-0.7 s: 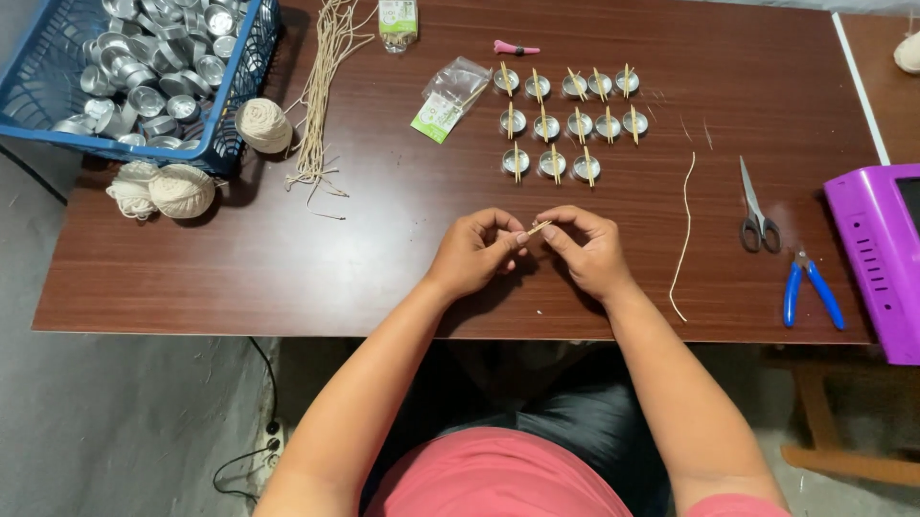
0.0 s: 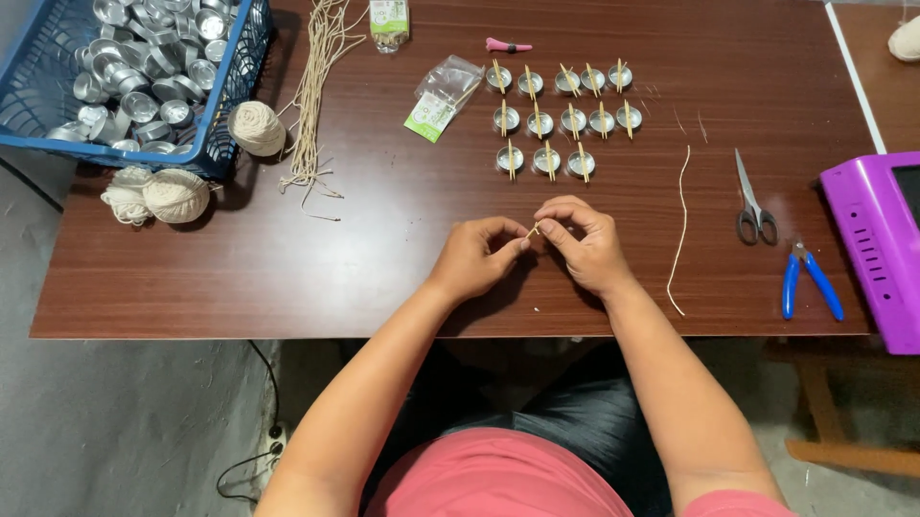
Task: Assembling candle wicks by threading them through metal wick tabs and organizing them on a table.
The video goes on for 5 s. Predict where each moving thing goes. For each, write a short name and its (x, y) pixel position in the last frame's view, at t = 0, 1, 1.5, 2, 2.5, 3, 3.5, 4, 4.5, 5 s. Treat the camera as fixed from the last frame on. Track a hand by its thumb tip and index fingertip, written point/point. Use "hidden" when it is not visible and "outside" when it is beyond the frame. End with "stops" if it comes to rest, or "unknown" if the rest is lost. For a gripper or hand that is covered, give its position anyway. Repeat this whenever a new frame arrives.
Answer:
right hand: (540, 221)/(537, 219) (536, 224)/(534, 223) (533, 229)/(532, 224) (532, 234)/(531, 230) (530, 235)/(529, 232) (535, 232)/(531, 218) (522, 240)/(519, 239) (527, 236)/(524, 243) (520, 241)/(524, 251) (521, 242)/(527, 253)

